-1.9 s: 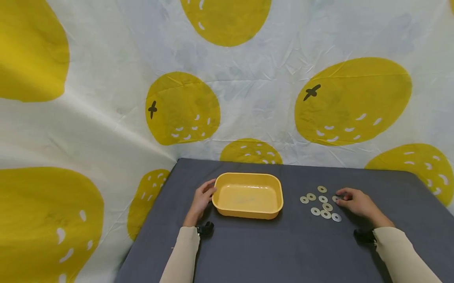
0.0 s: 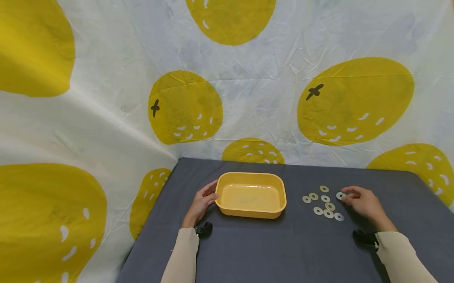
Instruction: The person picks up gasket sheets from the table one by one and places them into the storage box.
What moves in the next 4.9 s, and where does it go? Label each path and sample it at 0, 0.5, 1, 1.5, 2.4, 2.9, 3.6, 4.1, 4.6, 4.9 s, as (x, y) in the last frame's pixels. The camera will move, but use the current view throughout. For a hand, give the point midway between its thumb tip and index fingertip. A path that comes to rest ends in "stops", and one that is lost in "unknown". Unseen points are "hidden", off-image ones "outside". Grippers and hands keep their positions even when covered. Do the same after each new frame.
round metal gasket: (340, 196) (336, 187) (320, 181) (304, 177) (276, 171) (263, 171) (247, 176) (237, 179) (231, 180) (230, 181)
right hand: (349, 196) (343, 187) (328, 181) (312, 177) (283, 171) (271, 171) (254, 175) (243, 178) (237, 178) (236, 180)

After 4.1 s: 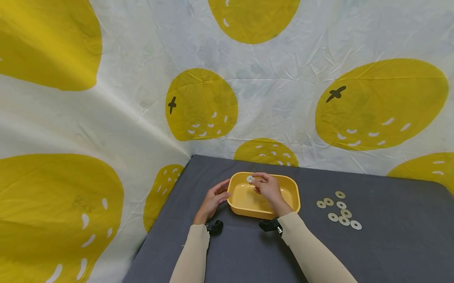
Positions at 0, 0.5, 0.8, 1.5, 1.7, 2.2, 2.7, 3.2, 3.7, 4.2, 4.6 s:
round metal gasket: (250, 179) (244, 180) (243, 181) (245, 189) stops
right hand: (256, 178) (250, 179) (248, 180) (249, 188) (250, 189) (252, 181) (289, 180) (339, 189) (352, 191) (349, 193) (348, 195)

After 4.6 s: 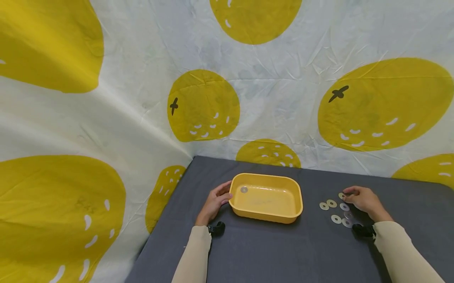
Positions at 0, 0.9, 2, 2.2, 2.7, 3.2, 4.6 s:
round metal gasket: (343, 196) (345, 195) (334, 182) (331, 181) (320, 177) (308, 172) (273, 171)
right hand: (351, 196) (353, 196) (342, 183) (338, 182) (329, 177) (317, 173) (280, 172)

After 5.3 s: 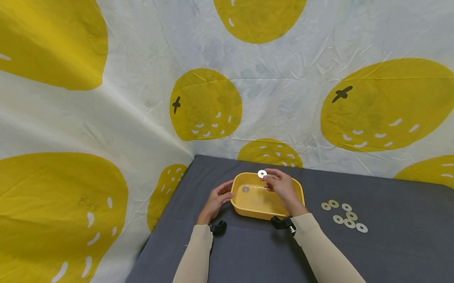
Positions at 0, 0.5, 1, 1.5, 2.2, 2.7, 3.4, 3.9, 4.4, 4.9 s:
round metal gasket: (262, 174) (256, 175) (253, 177) (252, 181) (254, 188) stops
right hand: (269, 174) (263, 175) (259, 177) (259, 180) (260, 187) (261, 190) (263, 179) (308, 178) (356, 200) (369, 220)

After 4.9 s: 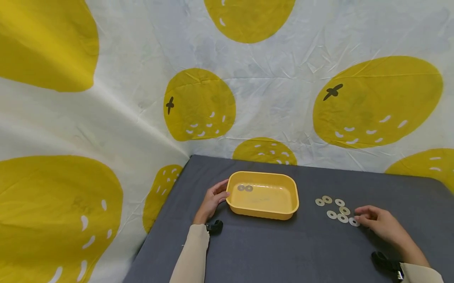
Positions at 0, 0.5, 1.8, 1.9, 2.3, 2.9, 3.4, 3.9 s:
round metal gasket: (354, 222) (354, 222) (355, 220) (355, 220) (355, 214) (346, 204) (337, 197) (319, 188)
right hand: (361, 215) (359, 220) (357, 219) (357, 219) (359, 215) (352, 206) (342, 198) (326, 189)

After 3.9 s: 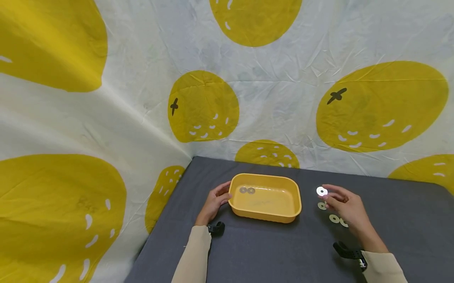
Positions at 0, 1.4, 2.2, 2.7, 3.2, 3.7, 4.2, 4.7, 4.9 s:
round metal gasket: (322, 191) (280, 177) (268, 175) (262, 177) (260, 180) (260, 183) (260, 185) (260, 187) (261, 190)
right hand: (329, 192) (288, 177) (275, 176) (268, 177) (266, 181) (267, 184) (267, 185) (268, 188) (268, 189)

